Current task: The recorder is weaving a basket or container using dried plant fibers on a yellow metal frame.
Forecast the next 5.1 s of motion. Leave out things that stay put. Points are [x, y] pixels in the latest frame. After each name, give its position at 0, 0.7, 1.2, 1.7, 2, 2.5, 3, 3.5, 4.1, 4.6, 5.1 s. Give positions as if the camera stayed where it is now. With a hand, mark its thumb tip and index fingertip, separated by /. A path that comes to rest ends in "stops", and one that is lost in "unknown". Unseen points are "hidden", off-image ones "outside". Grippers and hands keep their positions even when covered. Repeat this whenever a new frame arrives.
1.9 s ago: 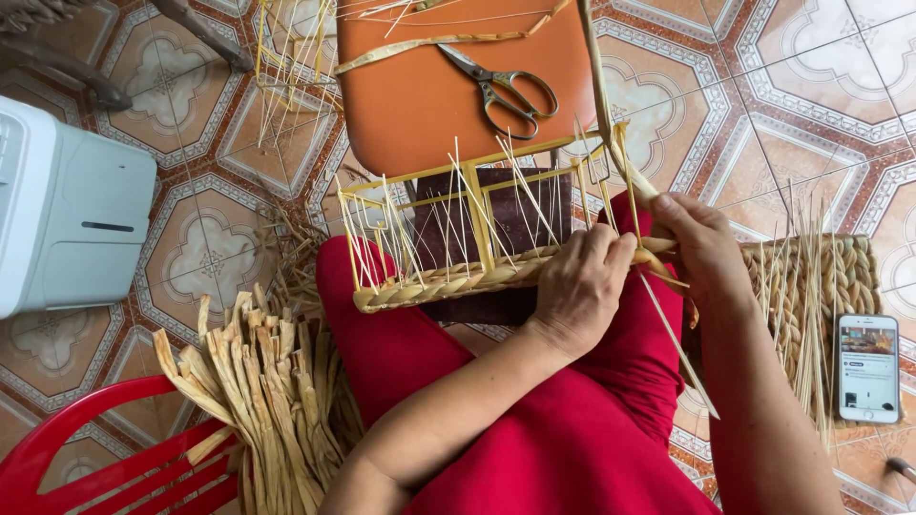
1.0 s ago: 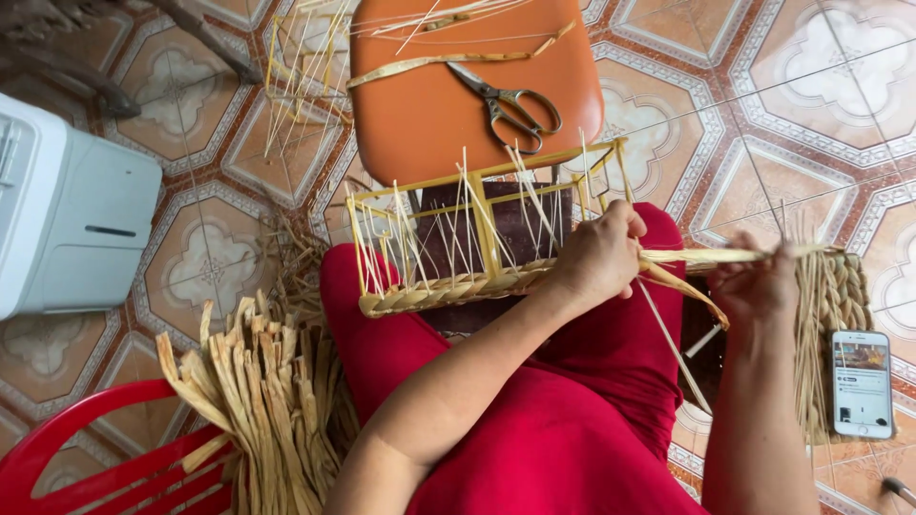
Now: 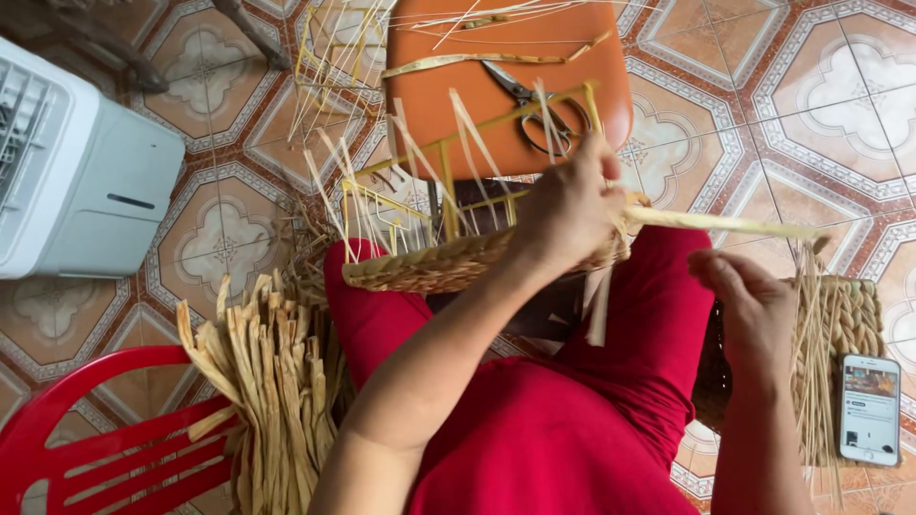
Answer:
partly woven basket on yellow metal frame: [475, 212] [531, 254] [508, 275] [506, 280] [503, 273] [510, 277] [506, 281] [509, 283] [513, 282] [507, 280] [512, 272]
pale dried fiber strand: [716, 223] [615, 386] [592, 382] [466, 452] [381, 456] [367, 462] [353, 462] [351, 461] [482, 458] [472, 449] [487, 457]
left hand: [619, 187]/[603, 174] [402, 311]/[391, 305] [412, 333]/[406, 308] [395, 327]/[399, 321] [389, 324]/[398, 317] [391, 329]/[399, 320] [387, 328]/[396, 322] [390, 331]/[399, 326] [431, 334]/[428, 329] [419, 330]/[426, 335] [422, 366]/[433, 366]
right hand: [718, 260]/[707, 250] [682, 311]/[647, 271] [697, 311]/[699, 271] [462, 366]/[451, 331] [539, 347]/[533, 355] [553, 247]/[550, 243] [456, 371]/[436, 350] [473, 376]/[463, 368] [426, 273]/[421, 265] [505, 412]/[488, 413] [482, 433]/[457, 410]

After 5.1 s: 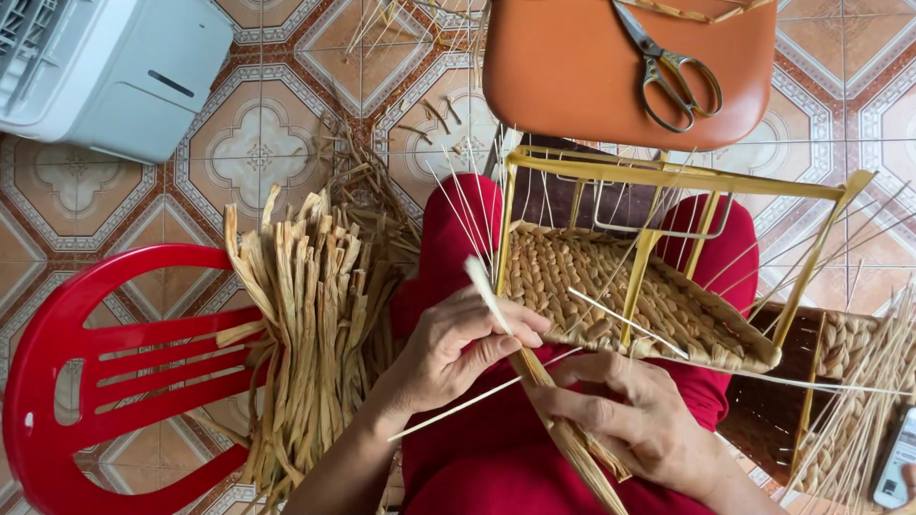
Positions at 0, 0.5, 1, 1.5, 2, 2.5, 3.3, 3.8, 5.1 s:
partly woven basket on yellow metal frame: [651, 260] [655, 264] [661, 268] [657, 264] [657, 276] [646, 279] stops
pale dried fiber strand: [580, 451] [611, 455] [607, 472] [601, 460] [595, 479] [592, 463] [616, 199] [629, 198] [669, 370]
left hand: [523, 341]/[530, 342] [525, 315]/[531, 308] [518, 336]/[523, 335] [519, 342]/[526, 339] [523, 335]/[522, 329] [520, 322]/[522, 317] [517, 330]/[517, 319] [518, 332]/[521, 327] [562, 341]/[565, 333]
right hand: [563, 421]/[547, 393] [615, 415]/[613, 382] [567, 425]/[537, 374] [566, 418]/[548, 362] [555, 371]/[564, 358] [575, 468]/[578, 397] [613, 419]/[593, 409] [654, 430]/[613, 407] [645, 395]/[664, 343]

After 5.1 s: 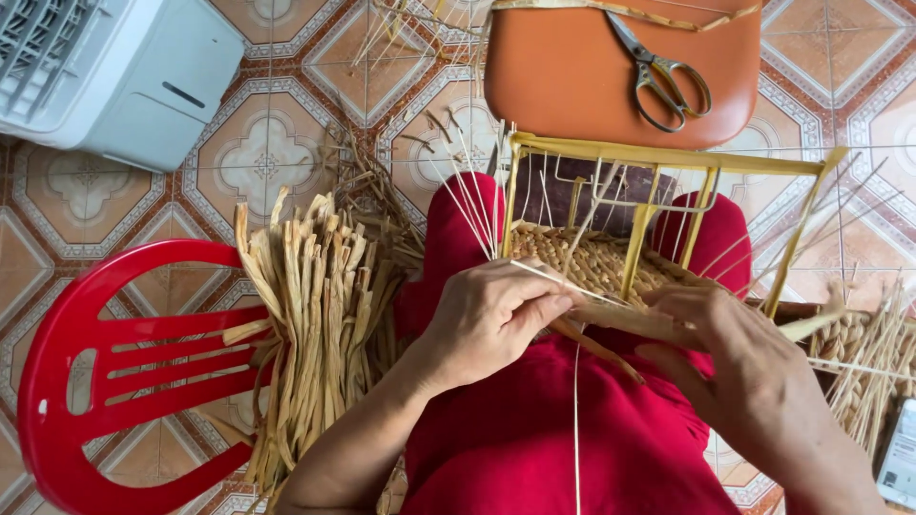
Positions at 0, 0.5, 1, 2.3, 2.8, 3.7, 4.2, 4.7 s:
partly woven basket on yellow metal frame: [647, 246] [626, 233] [638, 245] [647, 231] [648, 231] [646, 240] [658, 234] [654, 224]
metal scissors: [655, 70] [655, 70] [655, 70] [743, 396] [705, 372] [704, 154] [704, 73] [706, 80]
pale dried fiber strand: [673, 329] [605, 349] [670, 377] [646, 344] [636, 345] [656, 358] [663, 339] [676, 334]
left hand: [570, 303]/[572, 296] [555, 294]/[562, 293] [559, 301]/[566, 303] [560, 296]/[559, 299] [567, 306]/[564, 306] [563, 307]/[565, 305] [532, 301]/[522, 289] [578, 274]/[577, 261]
right hand: [649, 357]/[668, 306] [676, 399]/[663, 375] [842, 194]/[829, 179] [802, 456]/[787, 361] [717, 452]/[716, 364] unknown

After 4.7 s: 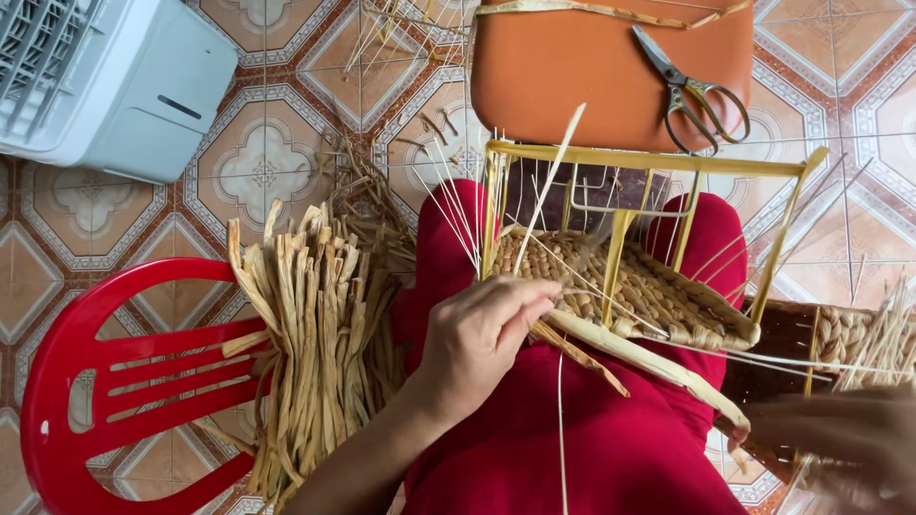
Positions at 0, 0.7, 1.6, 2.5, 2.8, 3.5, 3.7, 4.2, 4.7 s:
partly woven basket on yellow metal frame: [630, 250] [643, 263] [637, 268] [617, 253] [614, 253] [623, 257] [626, 257] [633, 257] [638, 249]
pale dried fiber strand: [651, 363] [590, 360] [593, 437] [618, 382] [621, 392] [622, 389] [622, 389] [622, 389] [652, 382]
long tan dried fiber strand: hidden hidden hidden hidden hidden [308, 313] [314, 318] [694, 428] [802, 471]
left hand: [551, 304]/[550, 291] [559, 320]/[551, 311] [561, 321]/[556, 316] [584, 317]/[574, 318] [438, 302]/[436, 291] [314, 308]/[312, 307] [307, 313]/[320, 300] [545, 383]/[544, 359] [598, 315]/[593, 298]
right hand: [812, 386]/[823, 326] [613, 376]/[611, 357] [628, 405]/[623, 374] [622, 342]/[625, 331] [639, 345]/[641, 333] [689, 367]/[692, 347] [649, 434]/[628, 397] [740, 443]/[738, 422] [773, 470]/[782, 443]

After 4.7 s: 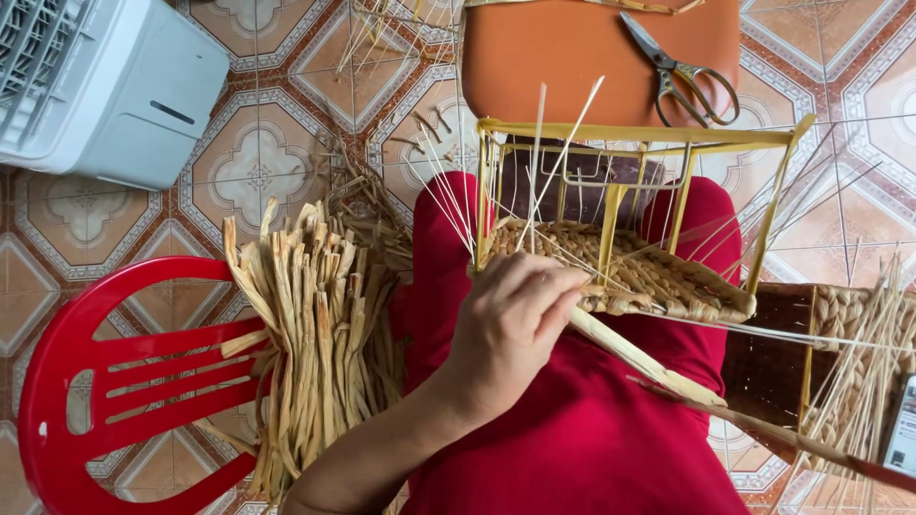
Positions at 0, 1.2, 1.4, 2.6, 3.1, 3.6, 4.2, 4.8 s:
partly woven basket on yellow metal frame: [623, 229] [612, 236] [611, 235] [618, 233] [627, 235] [610, 245] [607, 242] [599, 234]
pale dried fiber strand: [641, 360] [636, 327] [647, 332] [657, 331] [644, 318] [645, 335] [704, 340] [717, 342]
long tan dried fiber strand: [787, 438] [600, 351] [676, 294] [451, 110] [526, 199] [606, 227] [761, 361] [778, 321]
left hand: [583, 295]/[575, 279] [547, 284]/[541, 276] [589, 312]/[586, 296] [585, 285]/[579, 292] [592, 308]/[598, 272] [582, 318]/[587, 287] [569, 315]/[580, 283] [593, 307]/[608, 297]
right hand: [759, 438]/[767, 411] [629, 383]/[628, 346] [700, 324]/[706, 273] [625, 260]/[621, 223] [665, 290]/[677, 241] [727, 351]/[743, 303] [746, 404]/[744, 372] [772, 400]/[783, 375]

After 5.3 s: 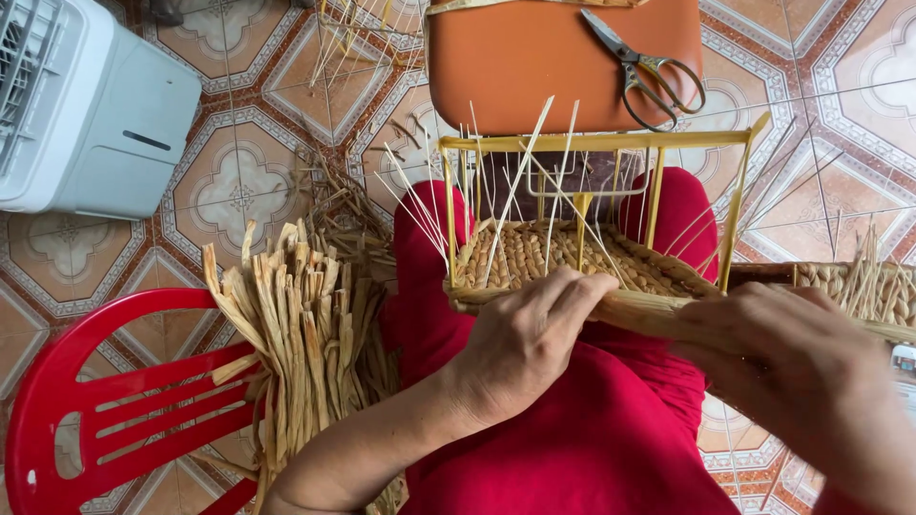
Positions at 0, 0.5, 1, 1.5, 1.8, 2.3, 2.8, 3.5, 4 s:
pale dried fiber strand: [651, 318] [673, 324] [729, 267] [603, 374] [637, 414] [666, 385] [662, 376] [698, 354] [650, 333]
long tan dried fiber strand: [744, 312] [759, 332] [830, 329] [708, 235] [715, 242] [775, 250] [706, 333] [698, 319] [748, 293]
left hand: [581, 295]/[600, 280] [591, 304]/[596, 301] [583, 298]/[599, 289] [597, 298]/[589, 289] [600, 303]/[596, 288] [617, 306]/[609, 307] [609, 304]/[612, 297] [633, 329]/[623, 314] [616, 296]/[608, 283]

